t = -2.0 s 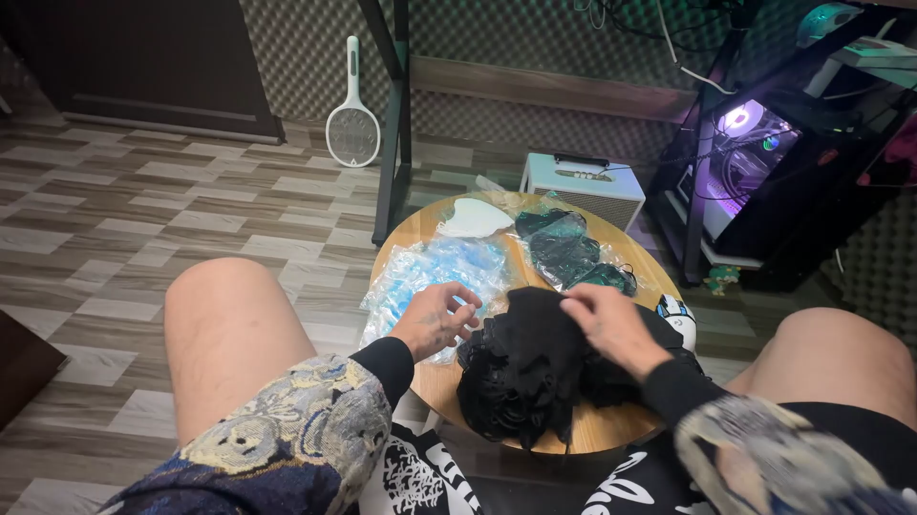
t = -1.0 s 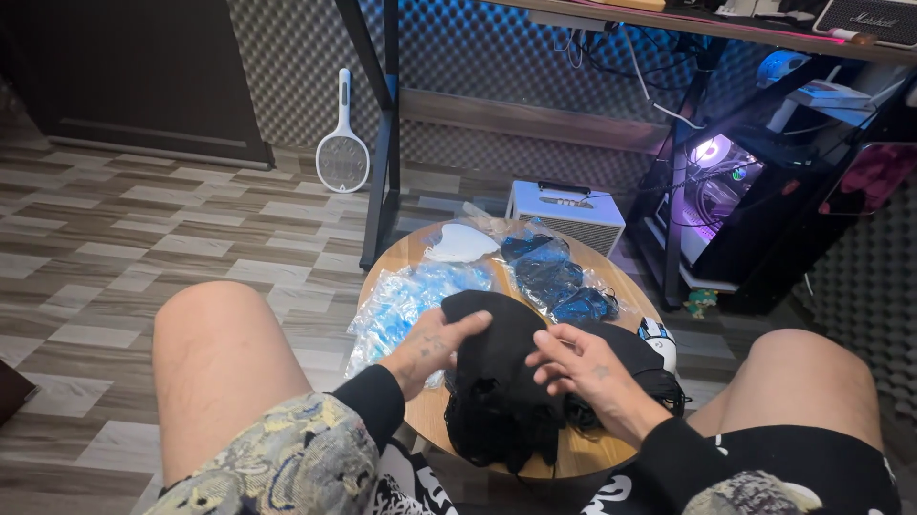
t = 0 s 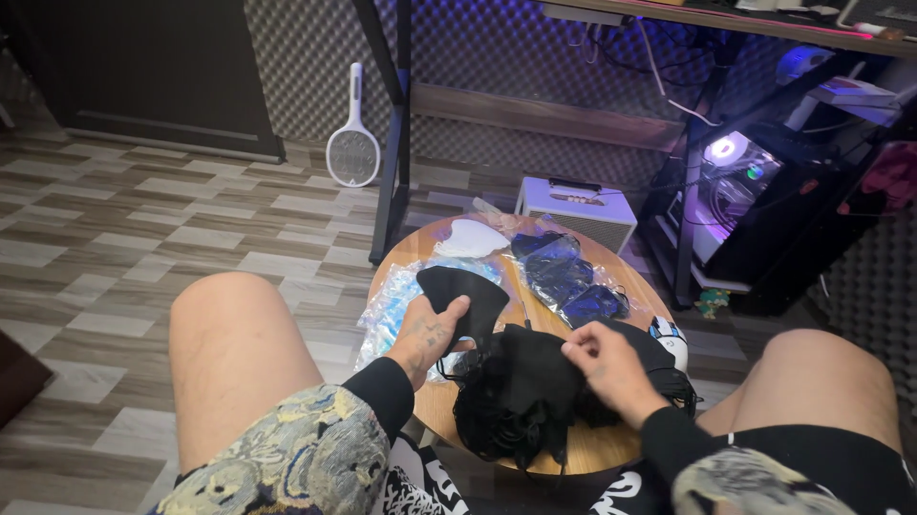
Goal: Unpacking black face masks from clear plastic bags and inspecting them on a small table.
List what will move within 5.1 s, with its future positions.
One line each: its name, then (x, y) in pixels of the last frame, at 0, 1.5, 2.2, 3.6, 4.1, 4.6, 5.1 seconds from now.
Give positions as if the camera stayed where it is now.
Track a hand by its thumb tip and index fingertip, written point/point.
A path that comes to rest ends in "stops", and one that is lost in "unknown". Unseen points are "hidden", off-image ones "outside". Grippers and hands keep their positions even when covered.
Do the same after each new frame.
black face mask: (539, 365) (523, 340) (511, 320) (475, 298) (483, 296) hidden hidden
black face mask: hidden hidden hidden (550, 352) (539, 337) (521, 340) (523, 344)
left hand: (465, 296)/(453, 308) (484, 278)/(501, 278) (505, 314)/(513, 337) (463, 297)/(463, 316) (476, 295)/(473, 314) (518, 327)/(517, 347) (528, 280)/(523, 316)
right hand: (565, 348)/(570, 344) (551, 319)/(532, 315) (549, 275)/(528, 299) (576, 342)/(577, 326) (589, 325)/(569, 322) (527, 312)/(530, 300) (528, 304)/(529, 303)

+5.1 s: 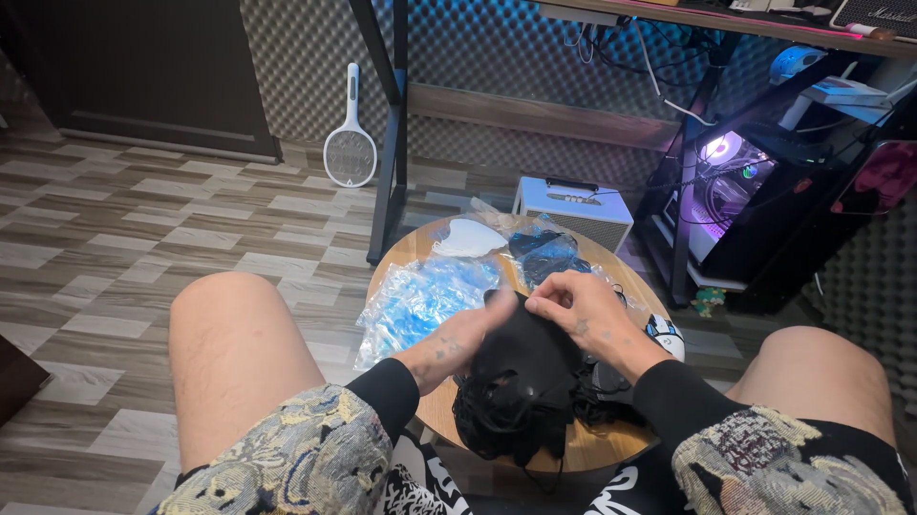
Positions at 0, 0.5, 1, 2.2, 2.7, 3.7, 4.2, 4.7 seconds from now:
black face mask: (524, 343) (513, 319) (528, 313) (511, 327) (474, 302) (490, 309) hidden hidden
black face mask: hidden hidden hidden hidden (523, 365) (570, 365) (521, 334) (520, 329)
left hand: (529, 280)/(524, 315) (517, 310)/(513, 321) (494, 348)/(523, 276) (517, 313)/(516, 329) (455, 299)/(456, 301) (482, 303)/(480, 307) (523, 320)/(522, 322) (521, 291)/(525, 306)
right hand: (529, 304)/(529, 302) (544, 306)/(540, 313) (543, 307)/(543, 318) (534, 302)/(519, 294) (555, 371)/(569, 356) (593, 347)/(590, 340) (538, 319)/(537, 310) (541, 315)/(542, 311)

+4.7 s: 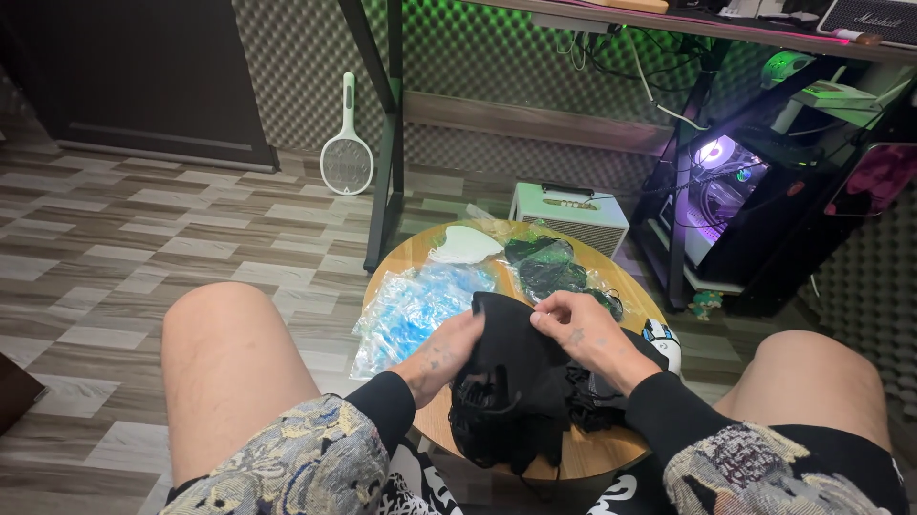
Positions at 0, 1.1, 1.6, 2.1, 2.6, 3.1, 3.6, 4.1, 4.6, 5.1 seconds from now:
black face mask: (513, 338) (512, 340) (495, 322) (478, 310) (477, 311) (470, 308) hidden hidden hidden hidden
black face mask: hidden hidden hidden (513, 373) (521, 377) (557, 370) (511, 344) (509, 338) (505, 340) (514, 317)
left hand: (511, 300)/(517, 314) (466, 271)/(486, 287) (501, 310)/(500, 326) (475, 301)/(471, 309) (463, 305)/(465, 311) (463, 299)/(456, 310) (511, 319)/(509, 334) (519, 335)/(519, 346) (497, 307)/(500, 332) (486, 261)/(493, 262)
right hand: (535, 322)/(536, 318) (531, 308)/(520, 302) (518, 279)/(510, 289) (523, 376)/(537, 353) (542, 362)/(545, 360) (566, 344)/(560, 337) (525, 317)/(530, 312) (514, 306)/(521, 305) (526, 298)/(518, 296) (537, 286)/(526, 284)

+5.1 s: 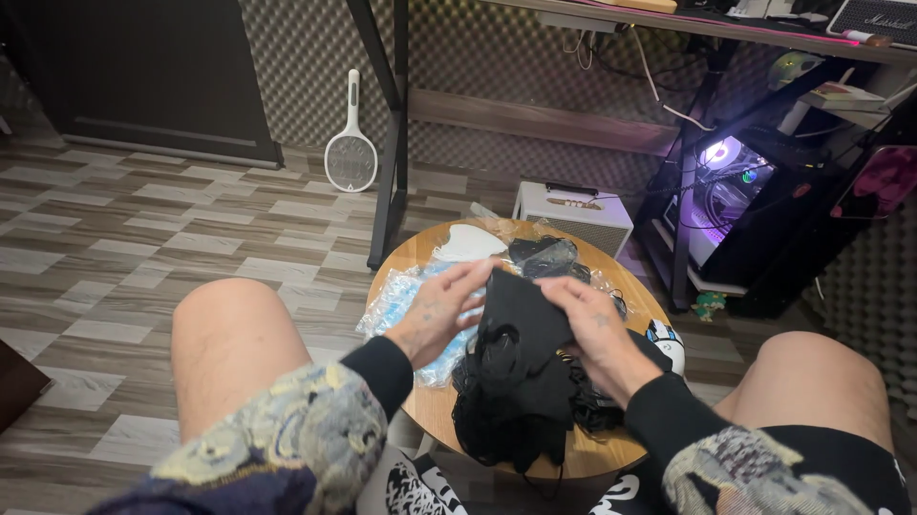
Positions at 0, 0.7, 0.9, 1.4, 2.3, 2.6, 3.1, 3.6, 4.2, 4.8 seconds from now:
black face mask: (521, 318) (506, 261) (503, 260) (510, 269) (492, 287) hidden hidden hidden hidden hidden
black face mask: hidden (521, 374) (521, 374) (521, 374) (574, 367) (538, 315) (544, 318) (539, 306) (525, 299) (504, 276)
left hand: (495, 261)/(501, 262) (494, 234)/(497, 251) (480, 235)/(495, 246) (487, 244)/(501, 261) (479, 264)/(481, 273) (536, 277)/(535, 289) (545, 276)/(550, 291) (527, 257)/(533, 263) (540, 267)/(532, 280) (485, 252)/(498, 257)
right hand: (545, 287)/(534, 284) (540, 308)/(543, 313) (530, 368)/(554, 359) (545, 363)/(559, 355) (575, 332)/(567, 334) (544, 286)/(538, 277) (551, 286)/(550, 268) (559, 254)/(546, 260) (555, 250)/(542, 247) (546, 361)/(564, 344)

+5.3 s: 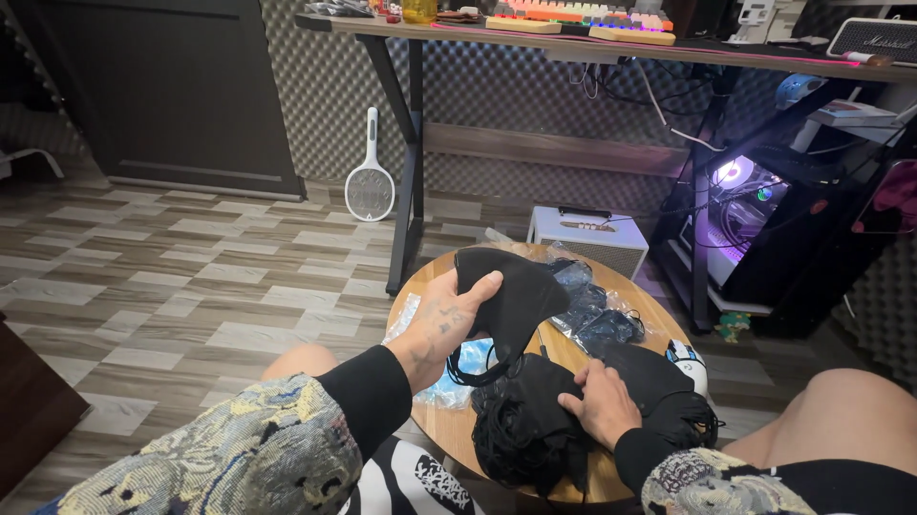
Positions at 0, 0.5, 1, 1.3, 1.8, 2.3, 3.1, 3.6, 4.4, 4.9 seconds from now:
black face mask: (545, 392) (554, 379) (593, 316) (602, 294) (531, 309) (536, 308) (540, 325) (523, 306) (513, 291) (509, 295)
black face mask: hidden hidden hidden hidden hidden hidden hidden hidden (553, 393) (586, 380)
left hand: (495, 274)/(506, 278) (498, 275)/(507, 273) (500, 260)/(491, 265) (504, 259)/(495, 263) (531, 299)/(532, 304) (513, 228)/(516, 272) (510, 261)/(534, 274) (513, 298)/(524, 308) (501, 283)/(512, 290) (496, 287)/(508, 289)
right hand: (563, 397)/(579, 385) (573, 370)/(580, 380) (619, 307)/(607, 298) (619, 274)/(604, 268) (550, 289)/(543, 284) (561, 294)/(565, 282) (571, 299)/(549, 307) (583, 328)/(561, 331) (570, 395)/(582, 406) (613, 366)/(611, 361)

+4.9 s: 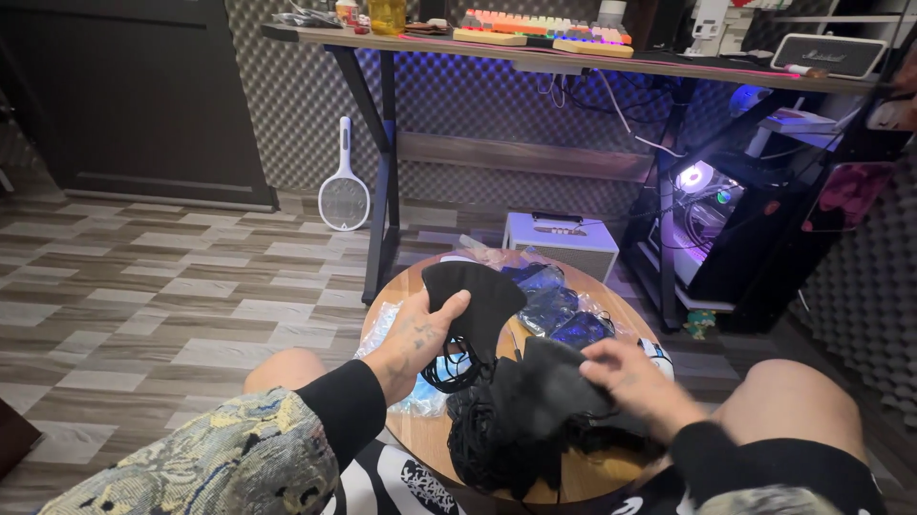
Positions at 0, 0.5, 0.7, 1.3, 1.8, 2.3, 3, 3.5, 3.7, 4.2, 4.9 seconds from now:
black face mask: (556, 381) (516, 336) (513, 337) (506, 343) (505, 336) (504, 337) (482, 304) (474, 310) (469, 315) hidden hidden
black face mask: hidden hidden hidden hidden hidden hidden (519, 400) (529, 392) (538, 379) (497, 339) (494, 326)
left hand: (463, 292)/(475, 294) (514, 325)/(513, 340) (520, 317)/(521, 334) (492, 306)/(495, 309) (460, 272)/(487, 277) (506, 281)/(508, 301) (467, 292)/(475, 299) (458, 298)/(465, 307) (455, 303)/(463, 304) (483, 305)/(483, 319) (483, 288)/(485, 295)
right hand: (581, 366)/(580, 362) (542, 319)/(540, 296) (535, 323)/(533, 309) (528, 306)/(522, 303) (526, 302)/(511, 295) (523, 301)/(511, 298) (523, 416)/(545, 386) (549, 385)/(551, 373) (560, 361)/(557, 353) (509, 314)/(502, 308) (511, 287)/(512, 286)

